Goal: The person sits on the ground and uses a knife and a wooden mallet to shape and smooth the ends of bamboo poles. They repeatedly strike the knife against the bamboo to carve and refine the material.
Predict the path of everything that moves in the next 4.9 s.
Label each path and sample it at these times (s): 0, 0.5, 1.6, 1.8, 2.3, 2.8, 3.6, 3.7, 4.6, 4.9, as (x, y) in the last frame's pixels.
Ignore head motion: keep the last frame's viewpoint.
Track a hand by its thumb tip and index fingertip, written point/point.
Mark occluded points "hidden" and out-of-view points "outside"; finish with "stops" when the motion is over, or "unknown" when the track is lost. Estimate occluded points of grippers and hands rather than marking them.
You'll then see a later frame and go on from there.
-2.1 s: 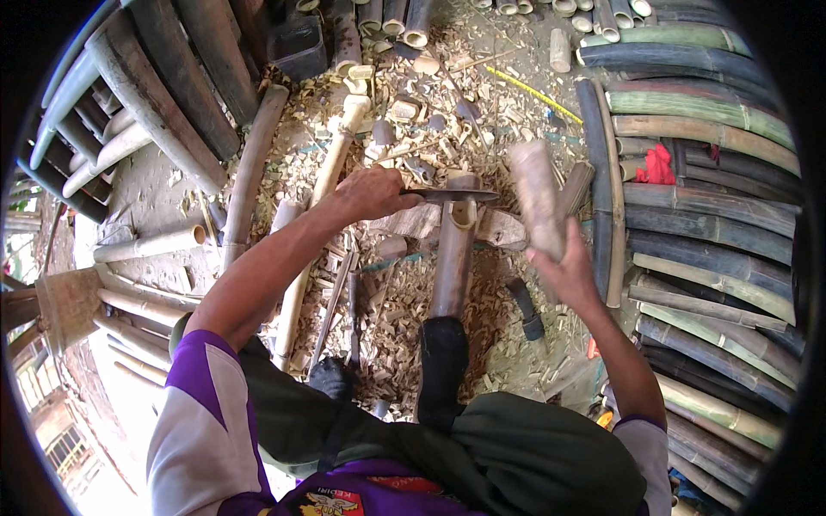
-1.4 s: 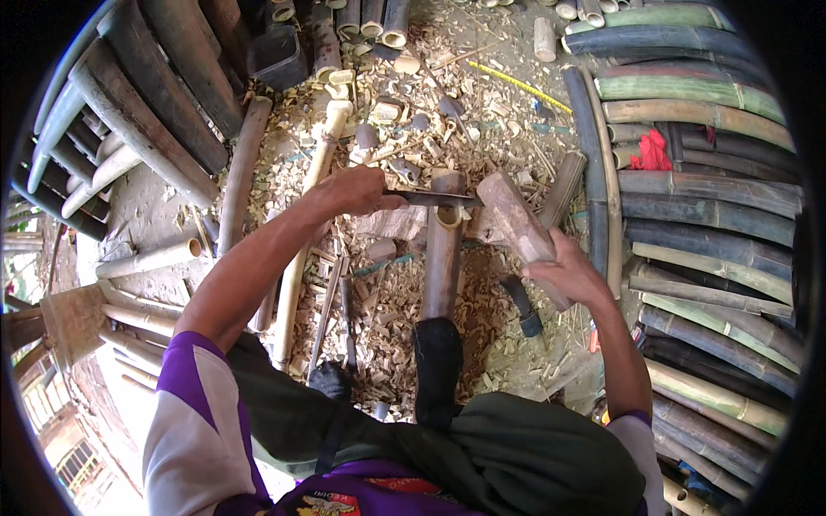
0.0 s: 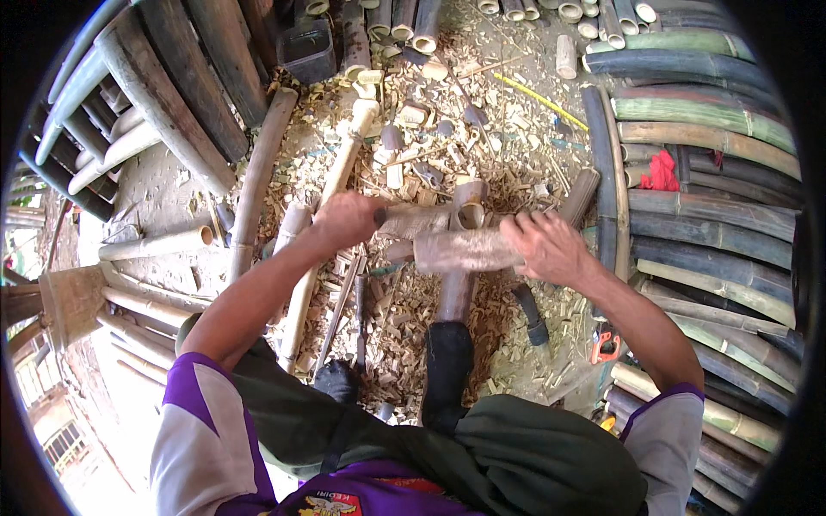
wooden mallet: (474, 250) (493, 287) (486, 350) stops
long knife with black wrapped handle: (390, 217) (418, 225) (389, 152) stops
curved carving knife with wrapped wooden handle: (530, 313) (530, 313) (530, 313) (530, 313) (530, 313) (529, 305) (504, 255) (502, 251) (490, 198) (503, 228)
brown bamboo pole with carved hole: (456, 279) (456, 279) (456, 279) (453, 273) (454, 280) (461, 235) stops
left hand: (377, 216)/(375, 209) (392, 221)/(394, 219) (448, 237)/(429, 228) (473, 267)/(445, 258) (477, 276)/(452, 264) (405, 255)/(403, 243) (515, 306)/(552, 274) (518, 299)/(551, 267) (538, 227)/(511, 156) (530, 277)/(546, 201)
right hand: (519, 255)/(514, 228) (518, 291)/(519, 257) (473, 377)/(496, 367) (474, 371)/(493, 362) (488, 368)/(500, 360) (525, 330)/(539, 314) (519, 283)/(523, 271) (519, 270)/(519, 260) (515, 221)/(507, 205) (514, 271)/(504, 245)

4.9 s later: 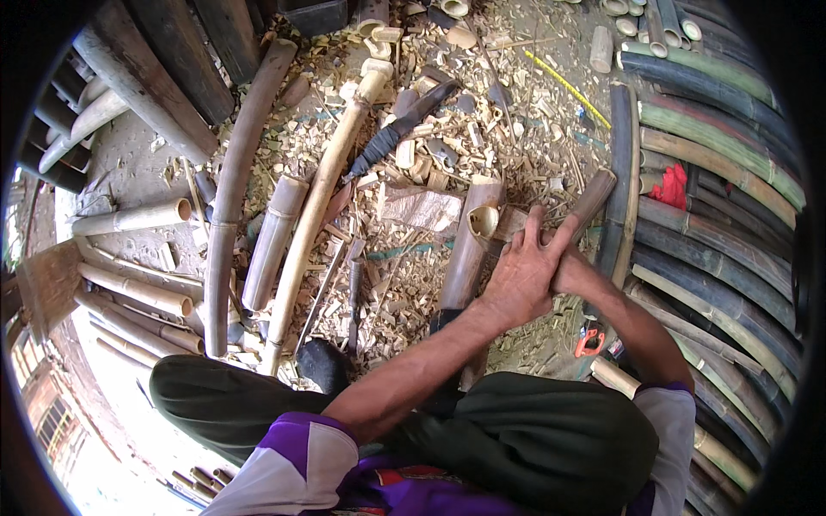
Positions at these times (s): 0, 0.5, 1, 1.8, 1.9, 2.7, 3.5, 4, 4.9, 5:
curved carving knife with wrapped wooden handle: (539, 261) (471, 293) (457, 256) (456, 303) (435, 282) (452, 229) (429, 267) (490, 243) (541, 204) (544, 197)
left hand: (539, 287)/(571, 215) (508, 294)/(540, 231) (405, 262)/(399, 250) (450, 336)/(427, 312) (428, 316)/(408, 301) (405, 228)/(400, 209) (415, 302)/(392, 284) (463, 234)/(459, 237) (545, 225)/(580, 166) (538, 215)/(558, 149)
right hand: (520, 273)/(513, 244) (484, 243)/(463, 240) (474, 246)/(454, 243) (463, 255)/(454, 269) (449, 238)/(440, 248) (466, 225)/(456, 226) (448, 229)/(438, 240) (485, 215)/(465, 204) (536, 210)/(538, 190) (524, 195)/(523, 181)

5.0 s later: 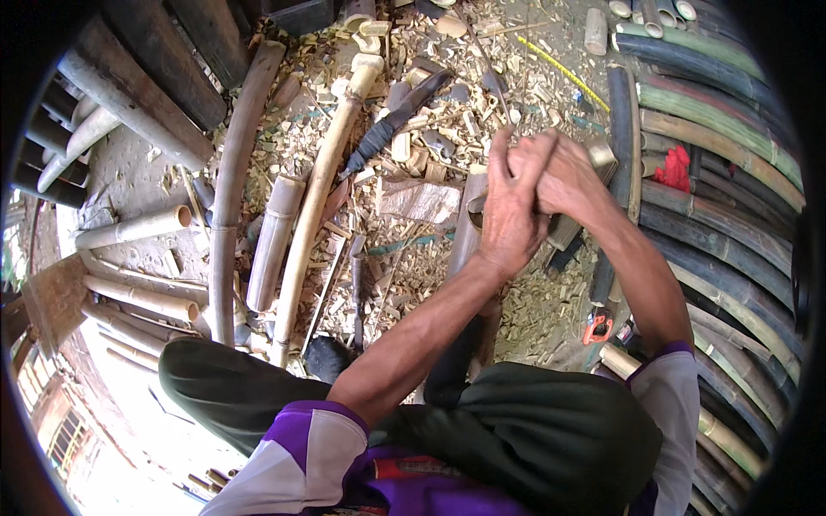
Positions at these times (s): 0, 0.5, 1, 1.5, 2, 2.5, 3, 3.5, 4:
curved carving knife with wrapped wooden handle: (542, 183) (536, 259) (485, 285) (512, 265) (495, 270) (511, 306) (511, 306) (511, 306) (505, 284)
long gray-brown bamboo pole: (228, 188) (228, 188) (228, 188) (228, 188) (237, 190) (391, 164) (674, 184) (654, 222) (372, 125)
left hand: (537, 202)/(553, 134) (552, 279)/(578, 209) (478, 289)/(527, 271) (460, 268)/(475, 222) (248, 214)/(227, 203) (430, 208)/(410, 111) (660, 262)/(701, 206) (627, 307)/(682, 274) (392, 141)/(359, 104)
right hand: (523, 183)/(521, 168) (511, 241)/(526, 208) (475, 255)/(479, 240) (506, 283)/(521, 260) (486, 269)/(497, 245) (382, 325)/(375, 268) (507, 228)/(505, 204) (503, 224)/(509, 198) (505, 304)/(514, 267)

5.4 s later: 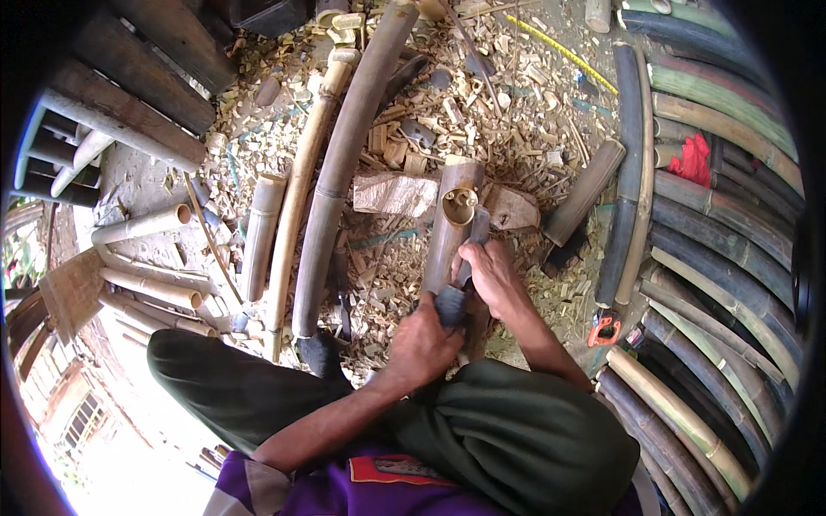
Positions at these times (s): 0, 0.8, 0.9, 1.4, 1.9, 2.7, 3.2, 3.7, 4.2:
curved carving knife with wrapped wooden handle: (456, 292) (457, 239) (439, 243) (530, 227) (499, 291) (512, 231) (530, 229) (490, 298) (488, 306)
long gray-brown bamboo pole: (336, 174) (336, 174) (336, 174) (336, 174) (336, 174) (336, 174) (336, 174) (336, 174) (355, 168)
left hand: (456, 331)/(430, 308) (426, 226)/(423, 231) (405, 263)/(391, 261) (556, 244)/(572, 166) (485, 304)/(530, 287) (523, 261)/(579, 223) (539, 253)/(544, 180) (415, 221)/(385, 153) (349, 220)/(357, 181)
right hand: (463, 248)/(457, 267) (459, 206)/(438, 201) (454, 224)/(427, 225) (547, 229)/(538, 201) (491, 289)/(491, 267) (514, 246)/(522, 225) (507, 223)/(507, 210) (482, 257)/(495, 248) (475, 288)/(496, 261)

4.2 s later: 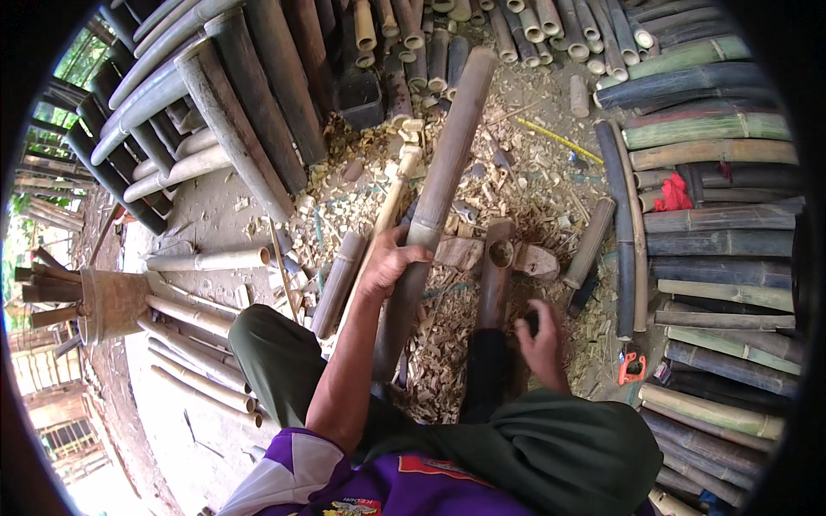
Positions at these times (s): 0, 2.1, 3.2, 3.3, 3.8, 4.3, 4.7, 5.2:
curved carving knife with wrapped wooden handle: (530, 325) (526, 372) (491, 289) (483, 274) (510, 279) (486, 270) (535, 217) (479, 244)
long gray-brown bamboo pole: (427, 226) (644, 286) (335, 198) stops
left hand: (427, 256)/(427, 236) (599, 293)/(606, 242) (461, 343)/(454, 320) (443, 321)/(442, 299) (483, 340)/(467, 318) (469, 328)/(446, 322) (488, 253)/(484, 252) (438, 304)/(422, 301)

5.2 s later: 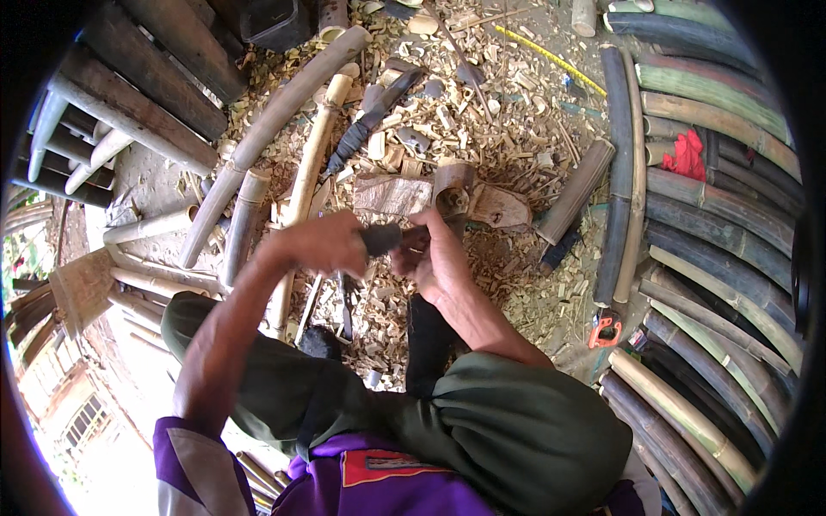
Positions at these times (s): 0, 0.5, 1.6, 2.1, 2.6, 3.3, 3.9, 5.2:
wooden mallet: (472, 332) (472, 332) (472, 332) (472, 332) (472, 332) (515, 350) (621, 369) (564, 266)
curved carving knife with wrapped wooden handle: (385, 239) (428, 293) (521, 251) (502, 176) (497, 308) (503, 322) stops
metal chisel: (346, 303) (346, 303) (346, 303) (346, 303) (345, 288) (525, 284) (512, 273) (494, 259)
left hand: (365, 275)/(349, 267) (445, 324)/(424, 300) (516, 267)/(565, 241) (504, 210)/(489, 130) (357, 268)/(336, 258) (529, 282)/(538, 262) (515, 258)/(530, 237) (531, 226)/(545, 212)
right hand: (416, 214)/(405, 229) (453, 243)/(449, 261) (498, 252)/(507, 232) (494, 171)/(501, 170) (503, 305)/(516, 297) (486, 364)/(505, 339) (560, 350)/(608, 316) (552, 276)/(601, 185)

